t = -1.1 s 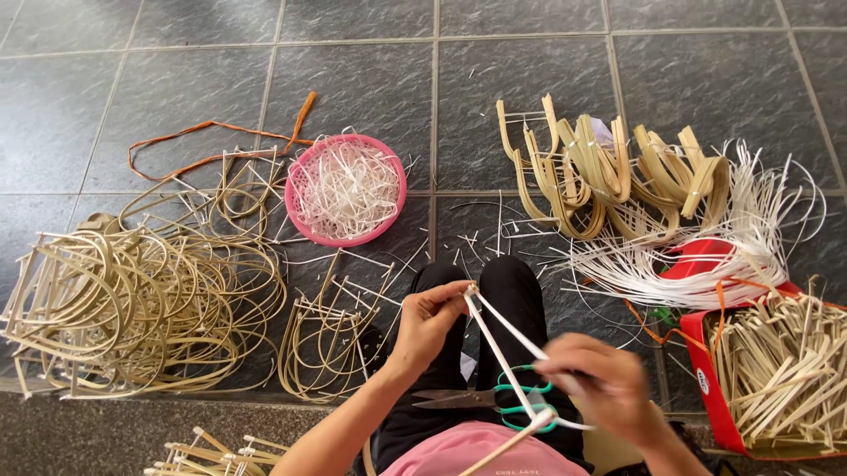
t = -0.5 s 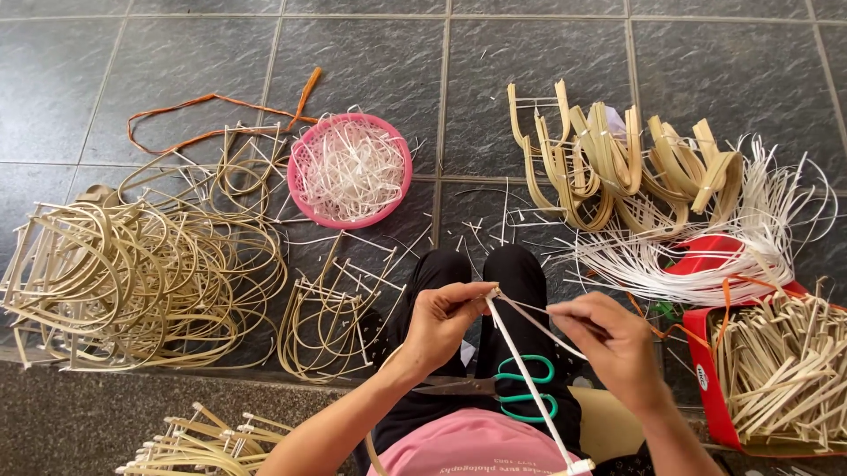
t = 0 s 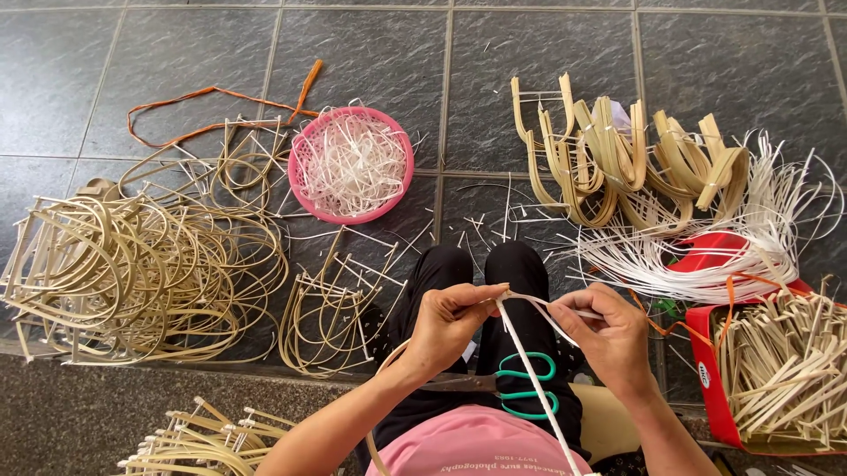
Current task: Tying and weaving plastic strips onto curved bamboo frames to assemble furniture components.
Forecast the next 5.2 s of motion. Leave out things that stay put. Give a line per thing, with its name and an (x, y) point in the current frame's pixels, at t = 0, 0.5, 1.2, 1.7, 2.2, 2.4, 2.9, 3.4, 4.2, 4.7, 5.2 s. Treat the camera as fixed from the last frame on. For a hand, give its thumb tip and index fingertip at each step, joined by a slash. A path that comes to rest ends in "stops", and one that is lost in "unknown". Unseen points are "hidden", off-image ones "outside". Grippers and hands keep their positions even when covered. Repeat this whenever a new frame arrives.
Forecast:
curved bamboo frame with white crossbar: (536, 383) (535, 393) (539, 401) (439, 326) (505, 408) (521, 409) (502, 410) (517, 419) (537, 455) (507, 338) (348, 182)
white plastic tying strip: (545, 309) (545, 318) (548, 349) (504, 299) (468, 308) (457, 311) (469, 311) (464, 313) (508, 323) (497, 225) (451, 285)
left hand: (493, 305)/(506, 288) (507, 317)/(520, 307) (517, 330)/(526, 330) (489, 313)/(503, 301) (505, 338)/(519, 326) (503, 337)/(517, 325) (498, 336)/(514, 327) (506, 355)/(523, 345) (546, 399)/(570, 394) (458, 285)/(476, 271) (410, 212)/(415, 204)
right hand: (555, 309)/(556, 307) (537, 321)/(541, 323) (522, 315)/(524, 309) (570, 317)/(544, 303) (557, 391)/(565, 393) (552, 364)/(544, 352) (549, 392)/(540, 386) (572, 391)/(565, 394) (459, 243)/(465, 225) (565, 142)/(558, 148) (503, 355)/(502, 361)

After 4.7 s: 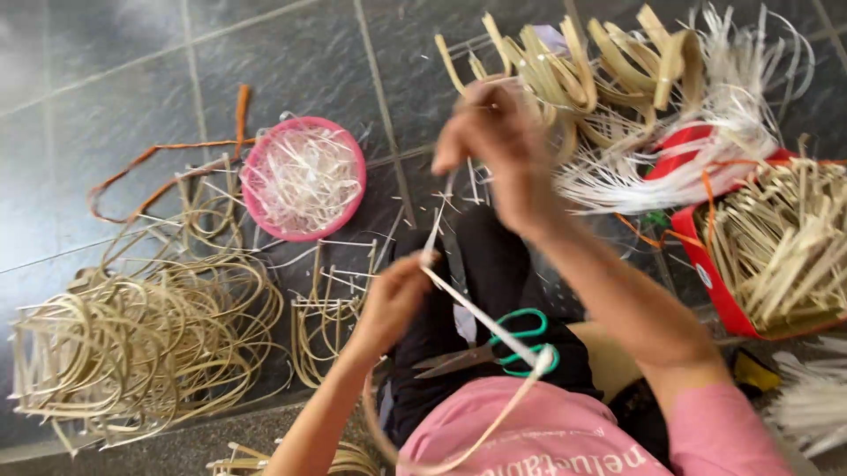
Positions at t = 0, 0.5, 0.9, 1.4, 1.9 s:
curved bamboo frame with white crossbar: (487, 321) (285, 215) (277, 224) (350, 231) (372, 231)
white plastic tying strip: (438, 218) (416, 287) (464, 277) (488, 260) (501, 259)
green-handled scissors: (490, 353) (490, 353) (501, 358) (527, 343) (505, 336)
left hand: (427, 283)/(441, 263) (356, 226)/(360, 216) (336, 229)/(330, 214) (390, 259)/(381, 249) (427, 278)/(427, 272)
right hand: (463, 124)/(462, 131) (484, 341)/(485, 347) (531, 363)/(521, 345) (530, 374)/(534, 341) (500, 360)/(508, 345)

